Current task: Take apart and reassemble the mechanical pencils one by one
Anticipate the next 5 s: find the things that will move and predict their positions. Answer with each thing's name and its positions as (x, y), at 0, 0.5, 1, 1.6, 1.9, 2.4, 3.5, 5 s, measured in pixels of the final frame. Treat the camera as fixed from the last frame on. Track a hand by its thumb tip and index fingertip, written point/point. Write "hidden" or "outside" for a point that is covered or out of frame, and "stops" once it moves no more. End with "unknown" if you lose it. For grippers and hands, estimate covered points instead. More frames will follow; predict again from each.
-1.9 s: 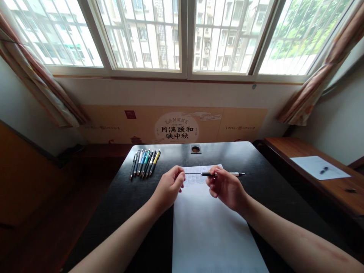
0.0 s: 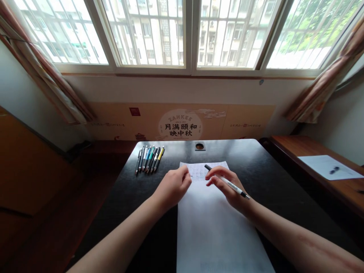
white pen barrel with black grip: (227, 182) (220, 174) (223, 174) (223, 184) (225, 181) (217, 194) (223, 172) (216, 177)
small metal spring: hidden hidden hidden hidden (202, 179) (203, 197) (210, 198) hidden
left hand: (188, 175)/(188, 182) (198, 197)/(195, 205) (191, 178)/(189, 184) (199, 181)/(199, 186) (199, 180)/(198, 186) (182, 172)/(182, 179) (210, 205)/(208, 202) (197, 198)/(196, 205)
right hand: (211, 178)/(207, 179) (213, 177)/(208, 169) (212, 173)/(210, 169) (205, 184)/(207, 181) (207, 180)/(210, 179) (207, 191)/(204, 195) (217, 173)/(213, 170) (212, 179)/(206, 173)

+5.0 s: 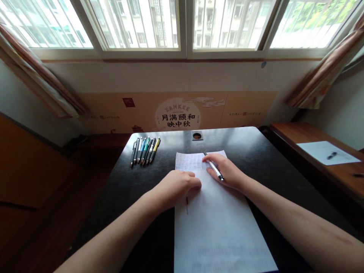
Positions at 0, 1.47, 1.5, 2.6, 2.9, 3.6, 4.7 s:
white pen barrel with black grip: (213, 167) (213, 167) (213, 167) (222, 168) (223, 169) (212, 190) (212, 192)
left hand: (193, 188)/(193, 195) (191, 188)/(195, 193) (190, 188)/(194, 193) (182, 171)/(182, 178) (178, 169)/(187, 168) (183, 164)/(188, 162) (192, 171)/(193, 154)
right hand: (209, 169)/(203, 163) (210, 169)/(202, 163) (210, 169)/(202, 163) (209, 163)/(205, 166) (213, 164)/(204, 164) (213, 178)/(203, 181) (207, 168)/(205, 168)

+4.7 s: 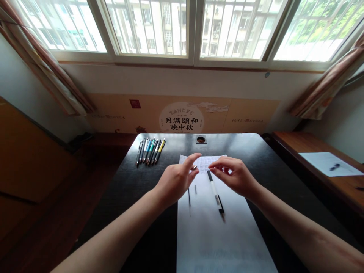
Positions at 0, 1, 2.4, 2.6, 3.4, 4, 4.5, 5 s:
silver cone pen tip: (194, 168) hidden (222, 183) (222, 183) (222, 183) (222, 183) hidden hidden
left hand: (197, 172)/(199, 156) (201, 180)/(213, 164) (181, 158)/(184, 160) (179, 154)/(179, 162) (178, 152)/(175, 161) (182, 156)/(178, 165) (184, 169)/(178, 176) (190, 186)/(184, 190)
right hand: (212, 170)/(209, 170) (202, 181)/(202, 179) (229, 153)/(224, 148) (229, 152)/(224, 147) (229, 152)/(222, 148) (230, 153)/(221, 149) (206, 190)/(199, 189) (204, 194)/(197, 192)

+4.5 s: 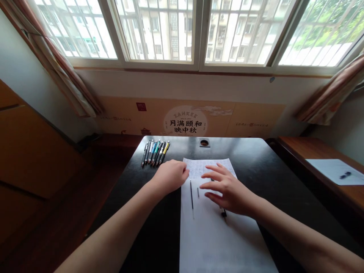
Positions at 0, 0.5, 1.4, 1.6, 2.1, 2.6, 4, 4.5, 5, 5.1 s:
white pen barrel with black grip: (222, 209) (222, 209) (222, 209) (222, 209) (222, 209) (222, 209) (222, 209) (222, 209) (222, 209) (221, 193)
thin dark pen refill: (192, 199) (192, 200) (193, 186) (193, 185) (194, 185) (197, 179) (208, 176) (212, 174) (230, 159) (230, 157)
small metal spring: (198, 193) (198, 193) (201, 202) (204, 191) (207, 184) (209, 179) (211, 175) (214, 174) hidden hidden
left hand: (187, 171)/(182, 178) (193, 188)/(187, 191) (188, 186)/(187, 188) (189, 185)/(188, 187) (191, 183)/(189, 187) (192, 179)/(193, 181) (205, 177)/(203, 177) (213, 177)/(206, 176) (215, 188)/(214, 180) (220, 194)/(217, 181)
right hand: (208, 193)/(201, 191) (207, 196)/(199, 194) (206, 199)/(206, 202) (210, 190)/(209, 193) (213, 184)/(212, 186) (216, 179)/(214, 182) (215, 176)/(215, 176) (218, 172)/(215, 172) (238, 151)/(236, 153) (239, 149)/(237, 151)

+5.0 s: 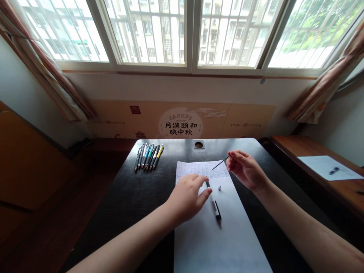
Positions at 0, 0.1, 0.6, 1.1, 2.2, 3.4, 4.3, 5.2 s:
white pen barrel with black grip: (213, 200) (212, 198) (202, 199) (193, 185) (192, 183) (193, 184) (198, 186) (197, 185)
thin dark pen refill: (221, 162) (221, 160) (220, 162) (227, 159) (227, 160) (218, 166) (214, 175) hidden
left hand: (210, 191)/(208, 183) (214, 197)/(212, 183) (208, 198)/(208, 193) (200, 182)/(205, 178) (198, 180)/(203, 176) (202, 178)/(204, 181) (206, 184)/(209, 189) (207, 184)/(209, 188)
right hand: (231, 153)/(229, 155) (232, 151)/(230, 153) (229, 153)/(227, 155) (239, 150)/(236, 152) (239, 151)/(236, 152) (232, 159)/(230, 161) (217, 173)/(214, 176) (213, 179)/(208, 165)

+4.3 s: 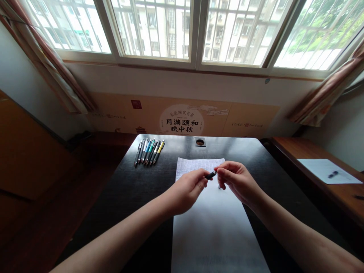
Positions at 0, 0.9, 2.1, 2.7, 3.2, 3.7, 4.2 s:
white pen barrel with black grip: (199, 183) (198, 182) (191, 170) (189, 169) (195, 176) (196, 181) (196, 182)
silver cone pen tip: (220, 187) (220, 187) hidden hidden hidden (215, 173) (213, 177)
left hand: (207, 181)/(210, 186) (208, 180)/(210, 185) (193, 164)/(197, 163) (193, 162)/(198, 164) (200, 176)/(202, 182) (202, 180)/(204, 185) (202, 183)/(203, 187)
right hand: (219, 171)/(216, 173) (215, 176)/(210, 162) (198, 218)/(183, 192) (212, 188)/(211, 188) (218, 182)/(216, 181) (218, 177)/(213, 173) (215, 181)/(211, 178)

